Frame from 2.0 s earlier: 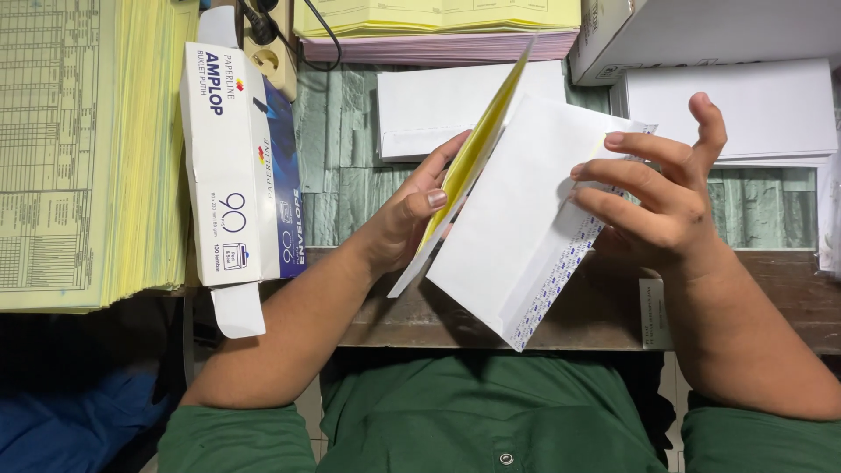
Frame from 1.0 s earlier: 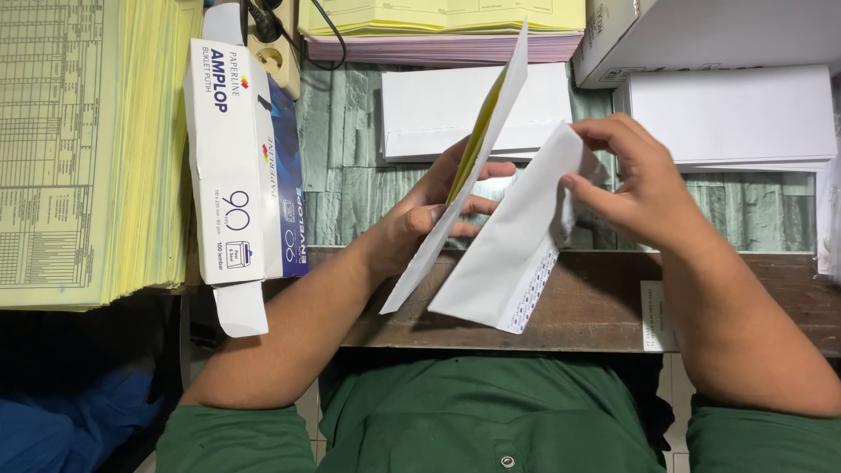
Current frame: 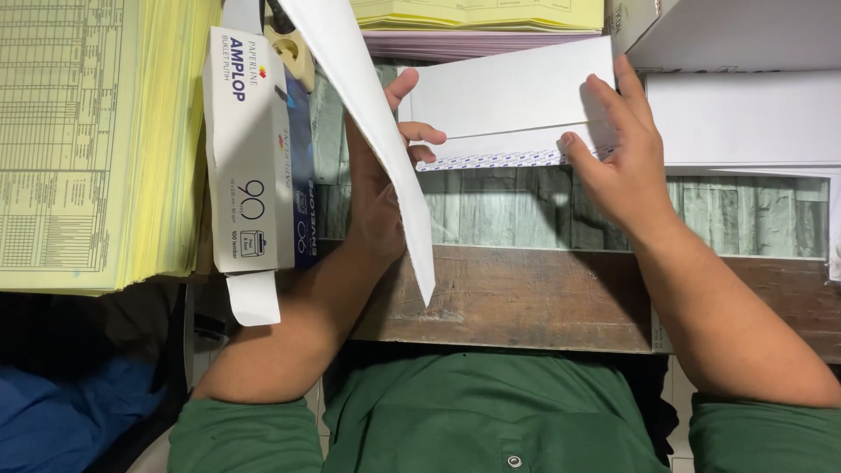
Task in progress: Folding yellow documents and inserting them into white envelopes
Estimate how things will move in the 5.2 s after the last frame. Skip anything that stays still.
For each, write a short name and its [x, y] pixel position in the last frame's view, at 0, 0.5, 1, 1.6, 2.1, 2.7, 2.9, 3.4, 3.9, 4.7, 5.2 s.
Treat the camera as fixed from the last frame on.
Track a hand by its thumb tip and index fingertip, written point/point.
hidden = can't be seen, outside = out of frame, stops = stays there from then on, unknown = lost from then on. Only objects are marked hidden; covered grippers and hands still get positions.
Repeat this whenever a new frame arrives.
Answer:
white envelope: [510, 105] [501, 110] [509, 103] [458, 94] stops
white envelope: [372, 118] [386, 118] [456, 163] [529, 178] [533, 180] [533, 178] [530, 178] [511, 173] [509, 218] [503, 289] [613, 240]
yellow printed form: hidden hidden [446, 156] [522, 182] [527, 187] [529, 189] [526, 188] [541, 184] [729, 140] [516, 176] [509, 188]
left hand: [401, 181]/[381, 90] [418, 199]/[404, 100] [470, 214]/[428, 91] [504, 229]/[457, 110] [509, 227]/[461, 111] [510, 223]/[463, 111] [507, 220]/[461, 110] [503, 210]/[452, 107] [501, 234]/[488, 138] [491, 216]/[514, 205] [492, 220]/[512, 208]
right hand: [564, 135]/[588, 79] [539, 164]/[541, 130] [555, 129]/[555, 108] [569, 266]/[545, 223] [542, 251]/[533, 205] [530, 251]/[534, 229] [527, 249]/[531, 226] [535, 249]/[533, 226] [753, 191]/[762, 175] [574, 217]/[565, 154] [653, 203]/[622, 174]

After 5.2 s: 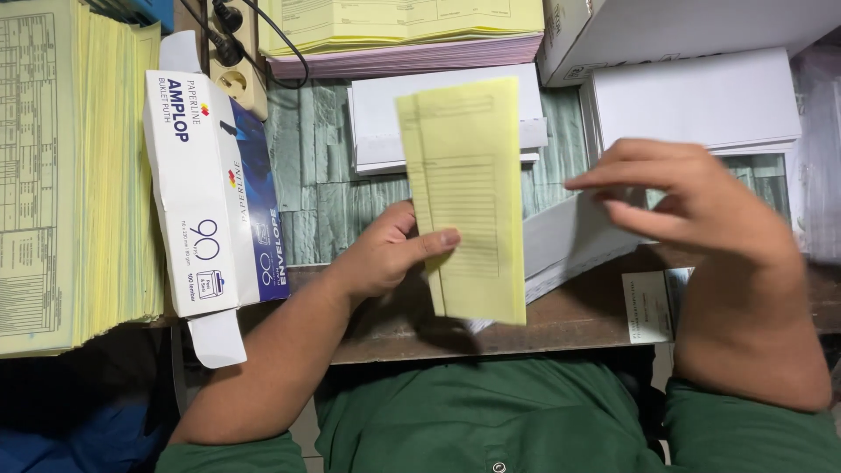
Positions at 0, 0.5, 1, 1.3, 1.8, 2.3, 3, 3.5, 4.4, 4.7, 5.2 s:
white envelope: [572, 243] [710, 71] [710, 78] [707, 90] [695, 102] stops
yellow printed form: [467, 200] [425, 167] [434, 166] [433, 165] [442, 162] [455, 170] [504, 202] [497, 179] [479, 273] [478, 270] [474, 267]
left hand: [452, 234]/[473, 218] [432, 205]/[452, 184] [441, 205]/[459, 198] [441, 206]/[458, 202] [443, 204]/[460, 207] [459, 208]/[465, 211] [498, 260]/[479, 187] [441, 189]/[447, 187] [354, 283]/[379, 282] [443, 299]/[465, 250] [499, 312]/[461, 234]
right hand: [610, 200]/[576, 174] [839, 69]/[834, 54] [815, 96]/[816, 89] [806, 111]/[804, 97] [767, 138]/[770, 93] [513, 200]/[513, 154] [500, 240]/[501, 197] [546, 237]/[527, 184] [618, 271]/[593, 272] [543, 274]/[539, 226] [494, 298]/[516, 224]

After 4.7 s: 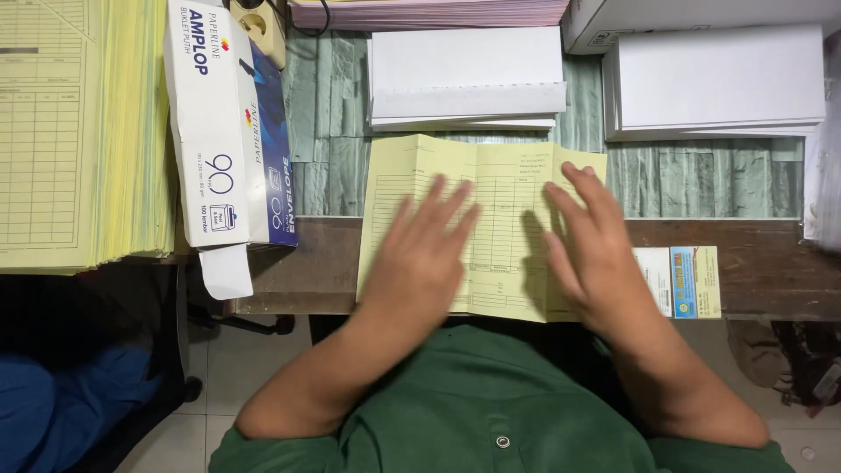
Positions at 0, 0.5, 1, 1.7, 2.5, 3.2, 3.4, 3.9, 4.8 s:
yellow printed form: [484, 229] [480, 230] [480, 228] [482, 231] [477, 229] [474, 223] [467, 233] [452, 216] [477, 226]
left hand: [446, 256]/[473, 207] [501, 276]/[469, 196] [459, 256]/[375, 176] [497, 296]/[453, 201] [492, 268]/[466, 181] [461, 316]/[446, 223] [417, 319]/[434, 261] [369, 297]/[386, 282] [393, 303]/[399, 284]
right hand: [548, 237]/[548, 188] [497, 262]/[525, 191] [498, 260]/[527, 192] [502, 256]/[539, 193] [487, 249]/[508, 182] [469, 309]/[455, 261] [472, 318]/[442, 285] [527, 295]/[498, 267] [565, 286]/[529, 258]

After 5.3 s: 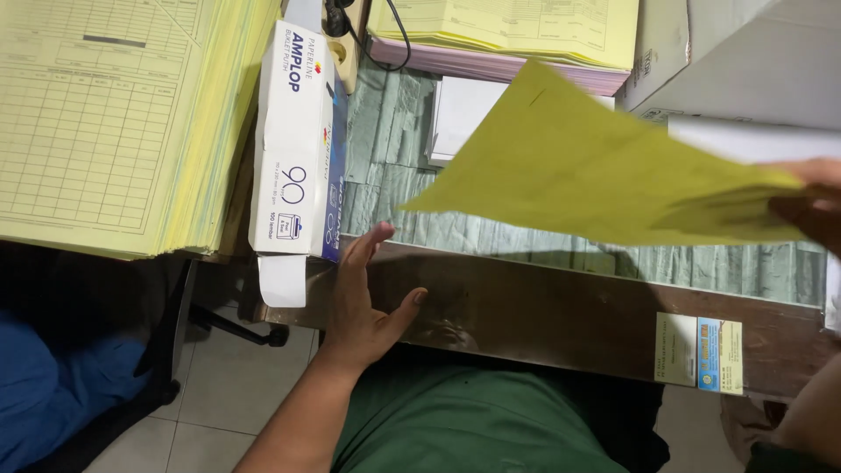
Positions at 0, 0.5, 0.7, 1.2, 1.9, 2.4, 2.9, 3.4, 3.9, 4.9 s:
white envelope: [467, 118] [467, 118] [467, 118] [467, 118] [467, 118] [467, 118] [467, 118] [467, 118] [467, 118] [561, 165]
yellow printed form: [591, 168] [596, 80] [599, 19] [541, 35] [513, 9] [501, 11] [503, 8] [508, 6] [504, 7] [517, 34]
left hand: [421, 286]/[382, 230] [424, 284]/[416, 244] [423, 285]/[420, 252] [426, 284]/[421, 256] [429, 285]/[423, 260] [430, 282]/[424, 261] [421, 276]/[425, 264] [423, 275]/[426, 262] [427, 277]/[426, 262] [503, 276]/[508, 246]

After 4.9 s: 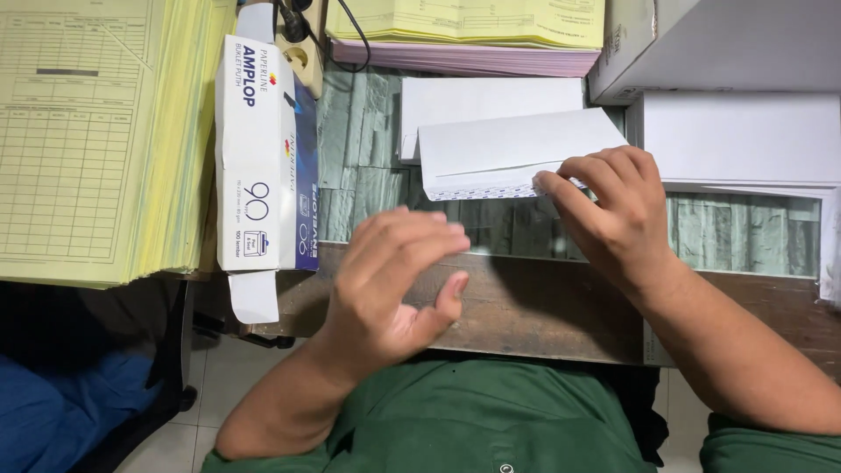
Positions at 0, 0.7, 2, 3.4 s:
white envelope: [522, 155] [569, 219] [557, 201] [500, 259]
yellow printed form: hidden [602, 169] [547, 212] [470, 131]
left hand: [465, 274]/[468, 243] [530, 252]/[514, 162] [515, 218]/[498, 136] [455, 138]/[466, 142]
right hand: [559, 176]/[545, 180] [567, 211]/[563, 222] [569, 270]/[557, 221] [519, 236]/[504, 210]

